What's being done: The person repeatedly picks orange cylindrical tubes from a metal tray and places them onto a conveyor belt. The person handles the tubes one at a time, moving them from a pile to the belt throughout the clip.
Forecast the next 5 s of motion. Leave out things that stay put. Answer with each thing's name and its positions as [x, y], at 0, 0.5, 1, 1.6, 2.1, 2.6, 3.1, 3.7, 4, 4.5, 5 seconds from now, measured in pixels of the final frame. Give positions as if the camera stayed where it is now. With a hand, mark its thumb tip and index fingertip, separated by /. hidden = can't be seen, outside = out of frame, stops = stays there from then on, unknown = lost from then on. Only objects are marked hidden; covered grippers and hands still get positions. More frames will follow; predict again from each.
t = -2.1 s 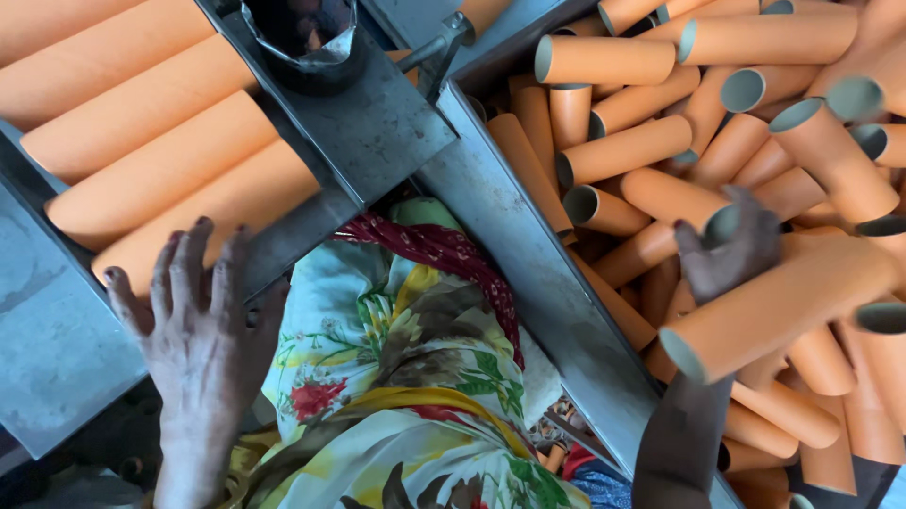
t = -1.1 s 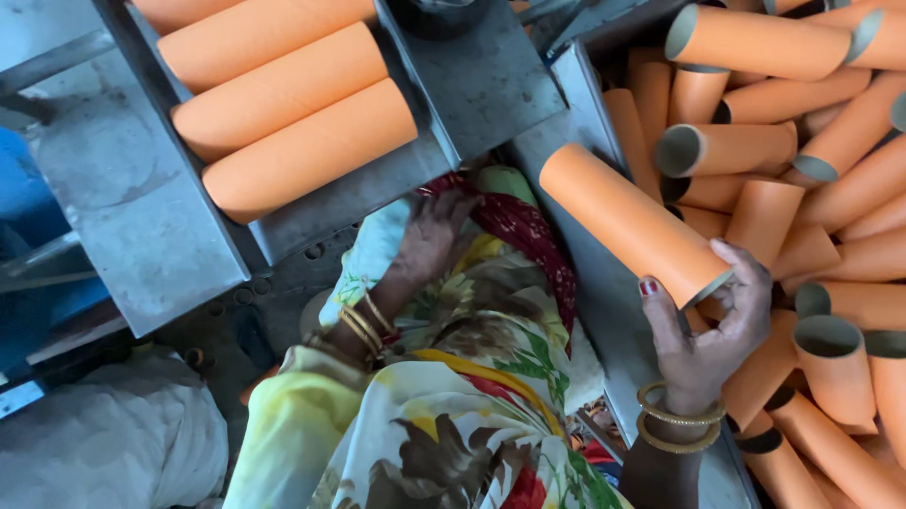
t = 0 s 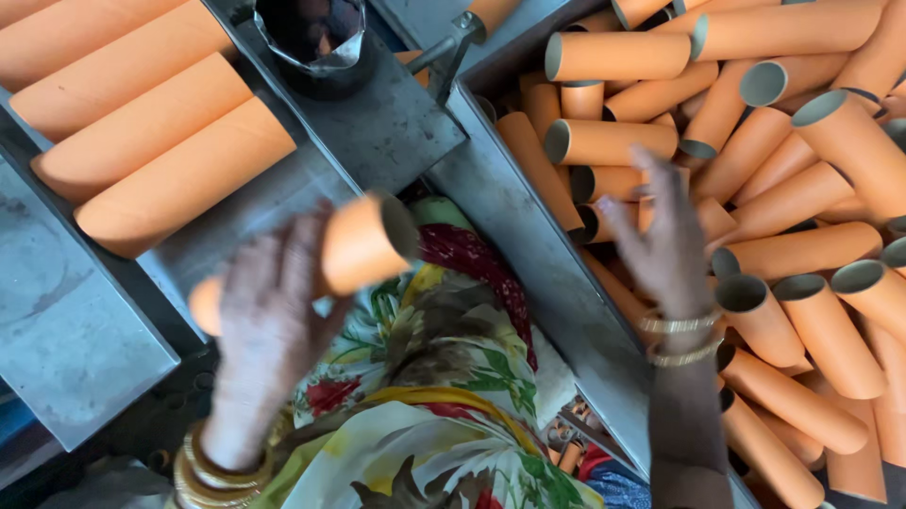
orange cardboard tube: [304, 264] [230, 209] [161, 128] [161, 128] [161, 128] [161, 128] [161, 128] [161, 128] [161, 128] [161, 128] hidden
orange cardboard tube: [662, 205] [709, 198] [420, 268] [228, 222] [108, 119] stops
orange cardboard tube: [612, 143] [612, 143] [612, 143] [638, 131] [366, 282] [234, 219] [146, 165] stops
orange cardboard tube: [539, 171] [539, 171] [539, 171] [539, 171] [539, 171] [570, 180] [428, 321] [238, 216] [234, 215] [174, 157] [174, 157]
orange cardboard tube: [612, 184] [612, 184] [612, 184] [612, 184] [612, 184] [612, 184] [612, 184] [646, 180] [678, 161] [356, 259] [214, 233]
orange cardboard tube: [606, 222] [606, 222] [606, 222] [606, 222] [606, 222] [606, 222] [606, 222] [621, 224] [664, 219] [407, 323] [288, 275]
left hand: [346, 293]/[314, 210] [324, 235]/[277, 154] [404, 314]/[386, 222] [296, 264]/[248, 190] [378, 317]/[365, 237] [287, 249]/[242, 182] [404, 334]/[444, 280] [252, 257]/[207, 206] [257, 264]/[206, 202] [256, 326]/[214, 253] [307, 315]/[260, 241]
right hand: [607, 206]/[641, 159] [683, 191]/[780, 137] [538, 226]/[543, 172] [603, 153]/[657, 98] [549, 255]/[547, 201] [629, 200]/[619, 175] [537, 285]/[518, 262] [623, 203]/[616, 191] [762, 213]/[755, 194] [489, 264]/[486, 237] [363, 220]/[350, 197]

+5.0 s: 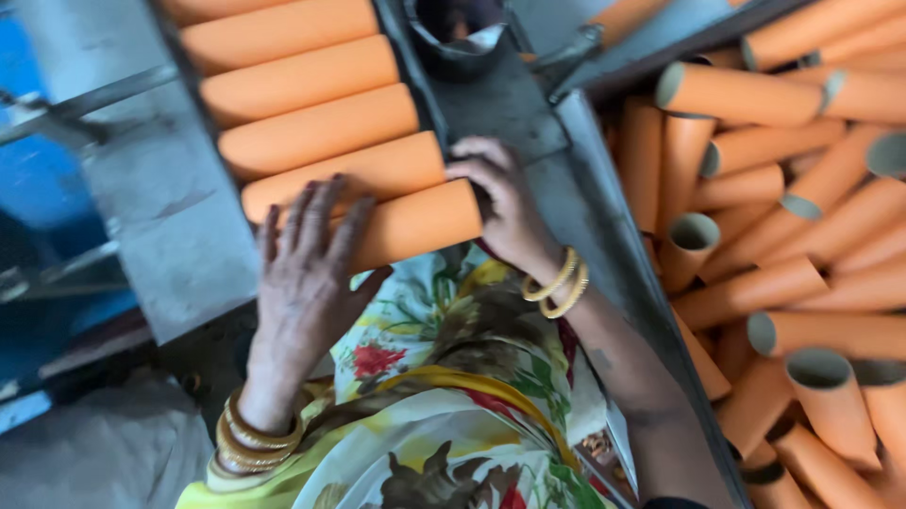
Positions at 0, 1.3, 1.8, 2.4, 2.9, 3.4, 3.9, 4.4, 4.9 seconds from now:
orange cardboard tube: [343, 177] [356, 139] stops
orange cardboard tube: [389, 230] [389, 212] [338, 125] stops
orange cardboard tube: hidden [732, 252] [525, 280] [437, 223] [398, 184] [480, 105] stops
orange cardboard tube: hidden hidden [675, 179] [675, 179] [710, 158] [766, 219] [499, 282] [400, 169] [431, 101]
orange cardboard tube: [640, 167] [640, 167] [640, 167] [640, 167] [675, 205] [751, 282] [583, 362] [570, 323] [555, 346]
left hand: [387, 273]/[365, 195] [409, 276]/[376, 193] [435, 340]/[445, 249] [398, 256]/[382, 183] [370, 233]/[352, 173] [404, 275]/[385, 211] [460, 337]/[437, 254] [356, 212]/[342, 160] [481, 399]/[521, 314]
right hand: [454, 198]/[450, 173] [741, 325]/[837, 289] [615, 295]/[619, 258] [630, 236]/[674, 207] [727, 231]/[727, 223] [770, 320]/[772, 322] [597, 363]/[607, 354] [568, 340]/[566, 330] [592, 353]/[589, 340]

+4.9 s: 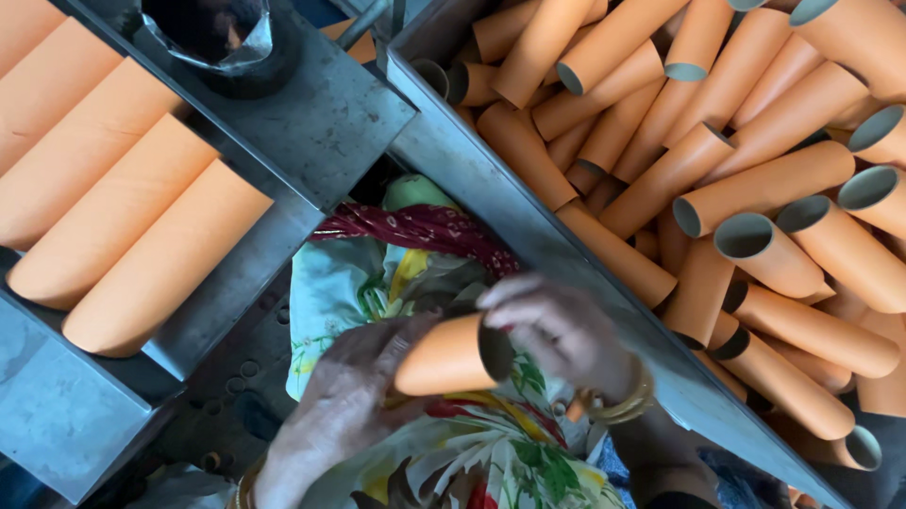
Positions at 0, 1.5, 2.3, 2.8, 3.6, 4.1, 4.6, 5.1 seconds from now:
orange cardboard tube: [432, 361] [19, 220] stops
orange cardboard tube: [616, 254] [368, 306] [187, 255] outside stops
orange cardboard tube: [527, 156] [527, 156] [589, 131] [425, 338] [201, 289] [22, 237] stops
orange cardboard tube: [620, 40] [620, 40] [620, 40] [620, 40] [612, 38] [399, 400] [239, 295] [165, 280]
orange cardboard tube: [541, 49] [541, 49] [541, 49] [541, 49] [541, 49] [541, 49] [541, 49] [565, 23]
left hand: [426, 407]/[431, 308] [361, 348]/[340, 273] [226, 304]/[160, 266] [401, 358]/[381, 289] [259, 320]/[186, 271] [403, 369]/[348, 304] [273, 330]/[199, 273] [276, 314]/[211, 268]
right hand: [508, 324]/[496, 316] [513, 239]/[513, 174] [597, 150]/[627, 100] [497, 377]/[471, 280] [621, 70]/outside [515, 401]/[481, 315] [534, 103]/[506, 69] [579, 70]/[566, 29]

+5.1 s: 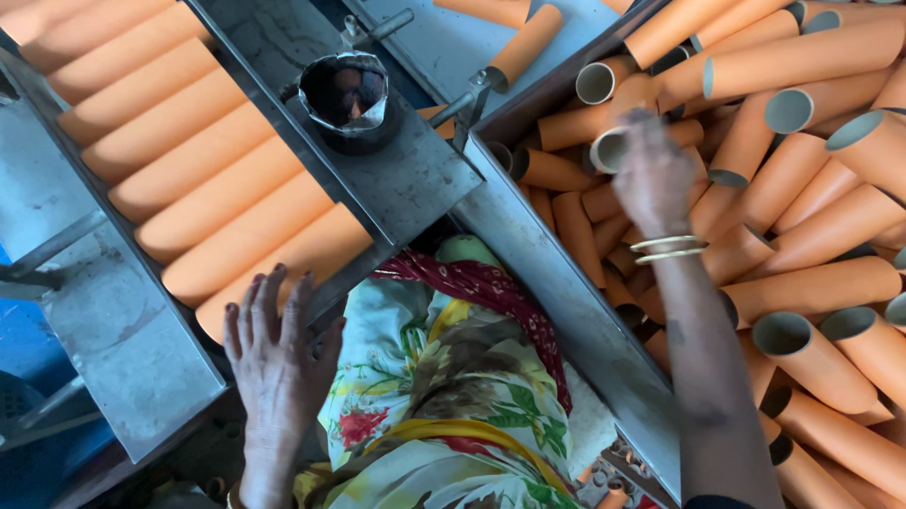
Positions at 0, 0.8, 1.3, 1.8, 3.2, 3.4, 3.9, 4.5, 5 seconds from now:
orange cardboard tube: [283, 273] [173, 188] [173, 188] [173, 188] [173, 188] [173, 188] [173, 188] [173, 188] hidden
orange cardboard tube: [624, 124] [347, 308] [319, 285] [200, 228] [200, 228] [200, 228] [200, 228] [200, 228] hidden
orange cardboard tube: hidden hidden [520, 160] [504, 300] [250, 273] stops
orange cardboard tube: hidden hidden hidden hidden [663, 232] [474, 334] [327, 285] [286, 268] [242, 178]
orange cardboard tube: hidden hidden hidden hidden [635, 316] [489, 414] [363, 337] [311, 315] [332, 289]
left hand: [341, 324]/[302, 275] [349, 355]/[308, 291] [321, 323]/[279, 276] [445, 384]/[408, 317] [372, 371]/[341, 319] [420, 430]/[392, 353] [369, 387]/[331, 320] [328, 348]/[292, 287] [334, 330]/[293, 287]
right hand: [630, 160]/[622, 126] [546, 182]/[522, 147] [533, 174]/[525, 159] [583, 344]/[595, 341] [770, 312]/[766, 287] [601, 371]/[582, 371] [429, 276]/[424, 271] [419, 282]/[402, 255] [739, 306]/[766, 284]

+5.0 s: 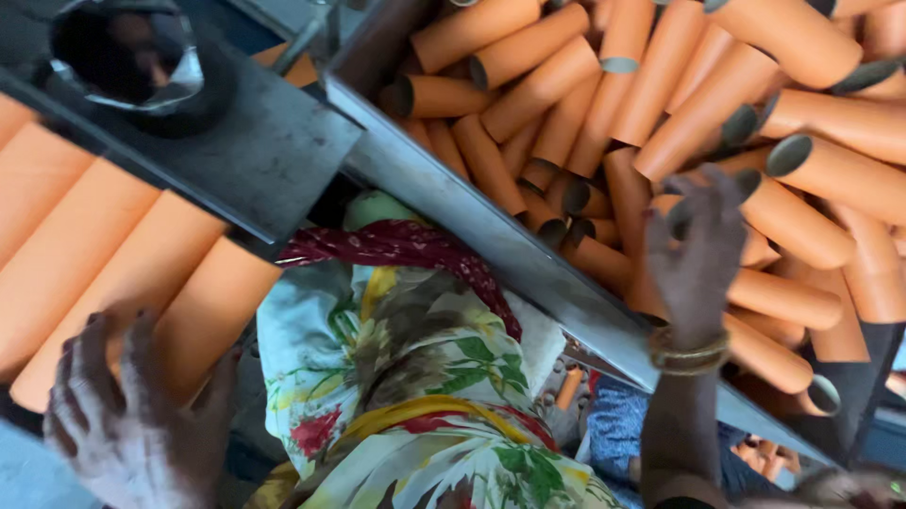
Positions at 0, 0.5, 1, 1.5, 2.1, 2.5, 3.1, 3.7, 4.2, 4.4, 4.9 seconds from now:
orange cardboard tube: [205, 314] [216, 308] [90, 272] [90, 272] [90, 272] [90, 272] [90, 272] [90, 272] hidden hidden hidden
orange cardboard tube: hidden [714, 254] [446, 370] [199, 305] [181, 308] [100, 268] stops
orange cardboard tube: hidden hidden [808, 152] [808, 152] [795, 150] [599, 197] [181, 373] [157, 307] stops
orange cardboard tube: hidden hidden hidden [730, 233] [737, 224] [634, 267] [442, 311] [406, 372] [204, 325] [199, 317] [206, 320]
orange cardboard tube: hidden hidden hidden hidden [646, 243] [646, 243] [646, 243] [646, 243] [646, 243] [651, 238] [738, 200]
left hand: [228, 357]/[145, 330] [261, 354]/[197, 313] [414, 389]/[406, 313] [201, 362]/[130, 323] [184, 355]/[106, 330] [315, 389]/[217, 329] [251, 374]/[172, 323] [413, 410]/[369, 329] [234, 361]/[154, 330] [210, 370]/[147, 337] [231, 352]/[148, 323]
right hand: [653, 210]/[675, 183] [740, 248]/[720, 228] [520, 365]/[513, 363] [798, 242]/[861, 222] [767, 200]/[807, 175] [639, 251]/[670, 226] [483, 303]/[478, 295] [455, 387]/[449, 387] [673, 251]/[699, 221] [634, 280]/[678, 228] [707, 258]/[763, 224]

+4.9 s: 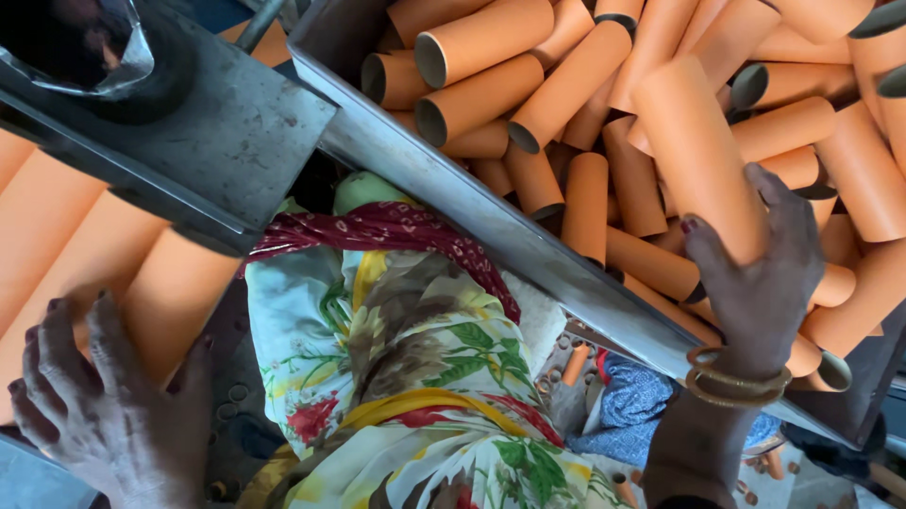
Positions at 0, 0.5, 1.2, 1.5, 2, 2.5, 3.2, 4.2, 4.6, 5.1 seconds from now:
orange cardboard tube: [167, 314] [64, 302] stops
orange cardboard tube: [701, 163] [372, 369] [164, 319] [146, 306] outside stops
orange cardboard tube: [697, 74] [697, 74] [697, 74] [663, 95] [399, 334] [173, 322] [114, 330] outside stops
orange cardboard tube: hidden hidden hidden hidden [651, 129] [675, 115] [654, 139] [163, 341] [57, 316] [65, 322]
orange cardboard tube: hidden hidden hidden hidden hidden hidden hidden hidden [579, 79] [397, 362]
left hand: [200, 344]/[107, 319] [376, 379]/[377, 320] [186, 362]/[108, 343] [182, 352]/[103, 334] [406, 384]/[352, 322] [223, 343]/[133, 306] [180, 324]/[105, 276] [234, 334]/[136, 289] [186, 324]/[82, 290] [378, 366]/[341, 313]
right hand: [683, 227]/[740, 187] [446, 395]/[415, 316] [717, 52]/outside [670, 89]/[697, 64] [483, 375]/[486, 366] [603, 141]/[617, 105] [737, 150]/[739, 110] [518, 124]/[518, 85] [619, 73]/[602, 35] [475, 297]/[442, 293]

